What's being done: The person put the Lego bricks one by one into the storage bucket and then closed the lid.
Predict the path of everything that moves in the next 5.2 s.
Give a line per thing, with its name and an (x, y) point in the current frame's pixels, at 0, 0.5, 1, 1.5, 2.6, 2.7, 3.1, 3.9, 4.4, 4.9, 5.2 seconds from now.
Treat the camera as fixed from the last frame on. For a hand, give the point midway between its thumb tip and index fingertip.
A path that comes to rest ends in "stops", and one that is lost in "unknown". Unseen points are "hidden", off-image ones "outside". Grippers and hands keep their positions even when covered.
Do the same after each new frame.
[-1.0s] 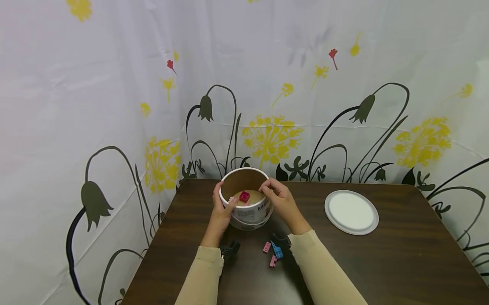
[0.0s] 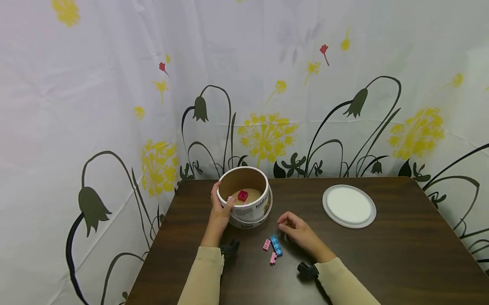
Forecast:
blue Lego brick: (276, 245) (276, 245) (276, 241) (275, 242) (278, 228) (278, 229) (278, 210) (244, 171) (240, 176) (242, 177) hidden
right hand: (269, 223) (262, 234) (259, 237) (261, 236) (269, 224) (270, 223) (273, 204) (241, 164) (237, 168) stops

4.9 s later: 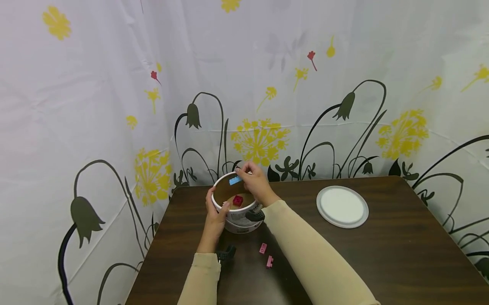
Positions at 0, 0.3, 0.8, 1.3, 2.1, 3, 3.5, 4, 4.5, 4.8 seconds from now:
pink Lego brick: (263, 248) (263, 248) (263, 248) (263, 248) (263, 248) (263, 248) (263, 248) (262, 248) (269, 233) (271, 230)
right hand: (231, 172) (231, 172) (232, 171) (232, 175) (250, 194) (261, 233) (250, 245) (252, 248) (257, 233) (258, 229)

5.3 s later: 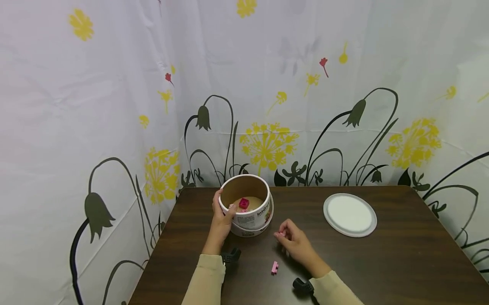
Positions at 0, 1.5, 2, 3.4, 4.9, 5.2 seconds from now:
pink Lego brick: (281, 234) hidden hidden (243, 209) stops
right hand: (267, 232) (238, 171) (239, 172) (238, 174) (269, 240) (263, 256)

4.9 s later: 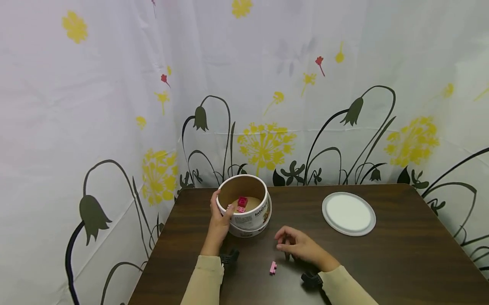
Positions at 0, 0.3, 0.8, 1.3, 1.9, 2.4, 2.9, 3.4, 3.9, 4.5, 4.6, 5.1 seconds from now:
pink Lego brick: (273, 268) (273, 268) (272, 263) (274, 243) (276, 252) (273, 234) hidden hidden hidden hidden hidden (230, 207)
right hand: (267, 240) (261, 256) (259, 262) (262, 242) (261, 246) (260, 232) unknown

